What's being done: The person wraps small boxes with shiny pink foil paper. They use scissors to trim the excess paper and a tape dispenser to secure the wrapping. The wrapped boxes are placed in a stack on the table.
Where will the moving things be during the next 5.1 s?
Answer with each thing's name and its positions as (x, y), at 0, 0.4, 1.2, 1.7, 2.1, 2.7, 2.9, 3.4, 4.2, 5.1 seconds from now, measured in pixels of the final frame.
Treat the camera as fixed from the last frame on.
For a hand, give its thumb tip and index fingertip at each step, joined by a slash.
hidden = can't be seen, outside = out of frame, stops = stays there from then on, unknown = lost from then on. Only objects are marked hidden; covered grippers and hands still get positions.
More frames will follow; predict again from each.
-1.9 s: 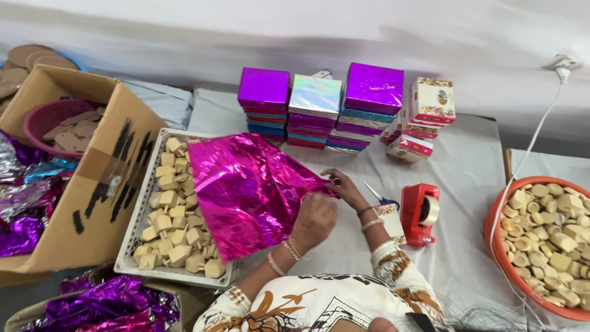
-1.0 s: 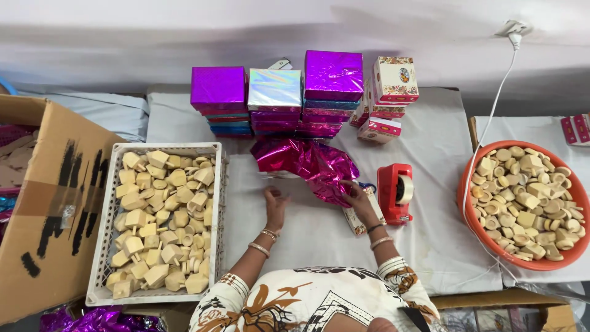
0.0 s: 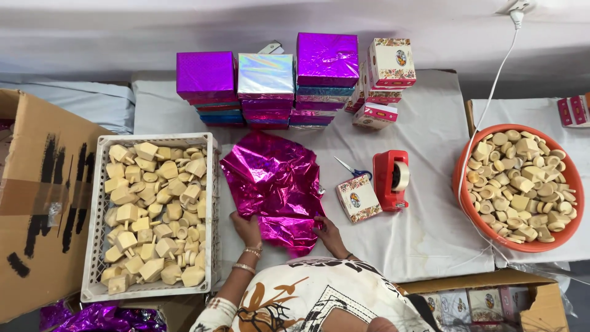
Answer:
shiny pink foil sheet: (274, 189) (265, 184) (267, 181) (276, 176) (272, 176) (281, 169) (282, 167) (282, 144) (290, 150) (294, 162)
left hand: (253, 214)/(241, 209) (301, 200)/(291, 180) (299, 208)/(301, 186) (303, 209)/(318, 199) (297, 210)/(313, 201) (247, 186)/(230, 182) (247, 177)/(234, 167) (238, 161)/(240, 150) (243, 181)/(244, 169) (245, 180)/(244, 175)
right hand: (313, 229)/(315, 217) (311, 229)/(312, 218) (323, 185)/(324, 182) (337, 189)/(336, 182) (313, 164)/(322, 160) (322, 161)/(327, 163) (326, 159)/(331, 157) (350, 154)/(346, 147) (355, 170)/(355, 155) (360, 178)/(358, 168)

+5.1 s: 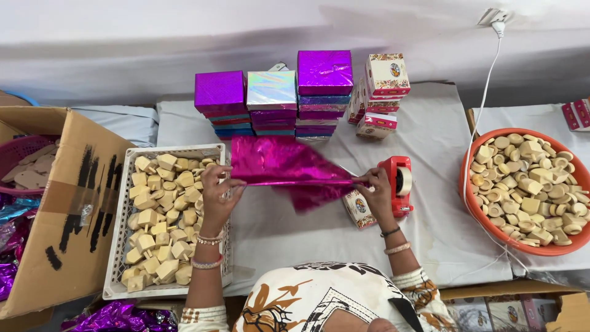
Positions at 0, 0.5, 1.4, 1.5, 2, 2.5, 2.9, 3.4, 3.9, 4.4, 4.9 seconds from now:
shiny pink foil sheet: (290, 171) (296, 179) (285, 169) (285, 174) (294, 172) (295, 182) (296, 166) (278, 171) (271, 164) (271, 162) (265, 193)
left hand: (244, 187)/(242, 182) (244, 166)/(245, 167) (236, 166)/(238, 166) (239, 165)/(241, 165) (243, 160)/(246, 158) (244, 160)/(246, 159) (246, 149)/(247, 150) (225, 165)/(226, 163) (287, 177)/(282, 162) (284, 171)/(285, 164) (297, 216)/(300, 210)
right hand: (356, 186)/(354, 176) (358, 180)/(358, 180) (346, 170)/(346, 166) (346, 172)/(348, 165) (350, 177)/(345, 171) (356, 187)/(354, 178) (351, 168)/(344, 165) (331, 175)/(328, 164) (311, 178)/(303, 170) (317, 178)/(332, 149) (331, 168)/(312, 170)

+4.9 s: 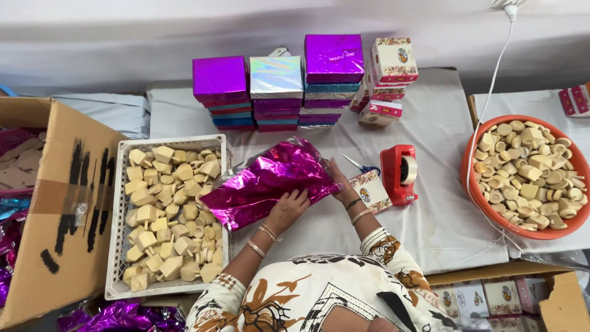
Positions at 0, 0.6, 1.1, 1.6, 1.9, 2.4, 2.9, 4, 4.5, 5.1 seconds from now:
shiny pink foil sheet: (267, 183) (278, 193) (280, 192) (282, 191) (281, 191) (278, 190) (280, 191) (284, 195) (286, 196) (284, 171)
left hand: (301, 206)/(304, 200) (310, 229)/(308, 220) (305, 221)/(307, 203) (307, 220)/(306, 209) (303, 218)/(292, 192) (307, 218)/(295, 189) (308, 220)/(294, 190) (263, 229)/(248, 213) (256, 227)/(253, 215) (256, 205)/(258, 196)
right hand: (336, 157)/(316, 158) (324, 185)/(325, 181) (324, 173)/(324, 168) (319, 177)/(320, 166) (316, 196)/(317, 165) (312, 209)/(312, 183) (329, 210)/(330, 202) (312, 209)/(320, 191) (329, 207)/(329, 198) (334, 180)/(330, 166)

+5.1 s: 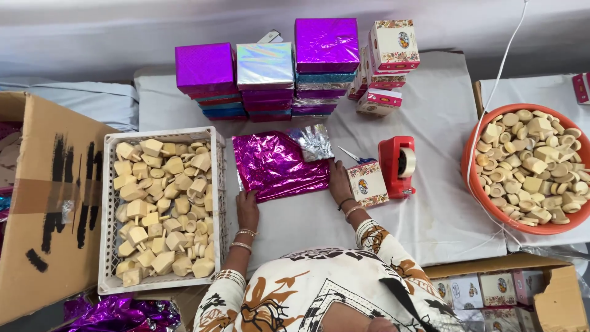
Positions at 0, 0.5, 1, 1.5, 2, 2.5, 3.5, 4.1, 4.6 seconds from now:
small white floral box: (367, 184) (367, 184) (362, 186) (350, 164) (292, 143) (322, 137) stops
blue-handled scissors: (358, 160) (358, 160) (358, 160) (358, 160) (358, 160) (352, 157) (371, 197) (362, 185) (356, 185)
left hand: (253, 199)/(255, 190) (314, 183)/(314, 162) (316, 185)/(314, 163) (316, 185)/(313, 163) (314, 186)/(311, 167) (316, 187)/(315, 164) (327, 201)/(334, 189) stops
right hand: (334, 173)/(330, 158) (332, 177)/(328, 159) (356, 183)/(384, 168) (358, 154)/(368, 150) (303, 144)/(312, 138) (356, 152)/(361, 144) (373, 200)/(368, 187) (375, 186)/(367, 182) (367, 182)/(360, 181)

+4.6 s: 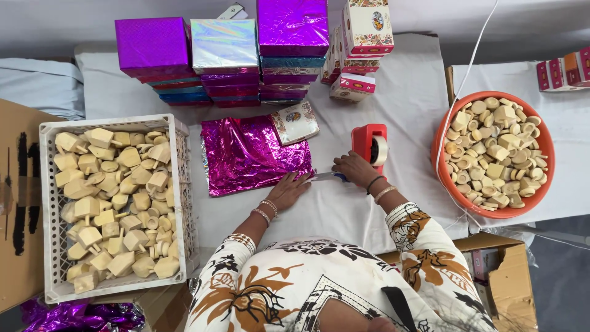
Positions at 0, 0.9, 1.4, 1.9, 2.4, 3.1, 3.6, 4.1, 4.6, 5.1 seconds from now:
blue-handled scissors: (331, 175) (329, 175) (328, 176) (329, 177) (329, 178) (344, 174) stops
left hand: (300, 191)/(309, 182) (300, 192)/(307, 174) (300, 193)/(308, 172) (298, 191)/(308, 173) (299, 192)/(308, 173) (301, 186)/(306, 175) (299, 182)/(300, 179) (279, 188)/(283, 181) (238, 205)/(236, 202) (299, 190)/(297, 172)
right hand: (343, 172)/(336, 171) (343, 173)/(332, 169) (340, 176)/(330, 172) (340, 174)/(332, 172) (336, 184)/(332, 175) (344, 186)/(345, 166) (317, 185)/(311, 174) (316, 180)/(311, 176) (319, 182)/(309, 176) (306, 182)/(306, 178)

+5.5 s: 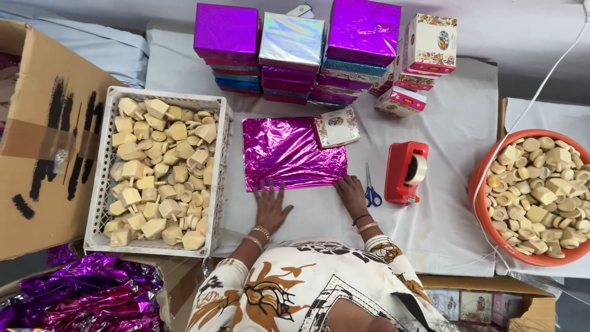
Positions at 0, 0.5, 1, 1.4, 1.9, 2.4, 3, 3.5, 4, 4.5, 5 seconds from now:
shiny pink foil sheet: (294, 153) (295, 154) (295, 155) (292, 151) (294, 151) (293, 155) (295, 167) (296, 171) (284, 179) (284, 180) (282, 186)
left hand: (294, 205)/(283, 181) (273, 200)/(258, 186) (283, 191)/(291, 184) (263, 194)/(274, 184) (255, 182)/(253, 179) (249, 173)/(245, 173) (245, 149)/(255, 143) (265, 162)/(255, 161) (271, 144)/(279, 144) (288, 157)/(288, 152) (308, 165)/(304, 155)
right hand: (334, 184)/(339, 183) (339, 183)/(343, 181) (341, 187)/(344, 180) (345, 187)/(342, 178) (341, 187)/(343, 181) (349, 186)/(350, 182) (352, 174)/(352, 173) (350, 168)/(349, 169) (334, 167)/(331, 170) (325, 168)/(323, 168) (321, 169)/(319, 166)

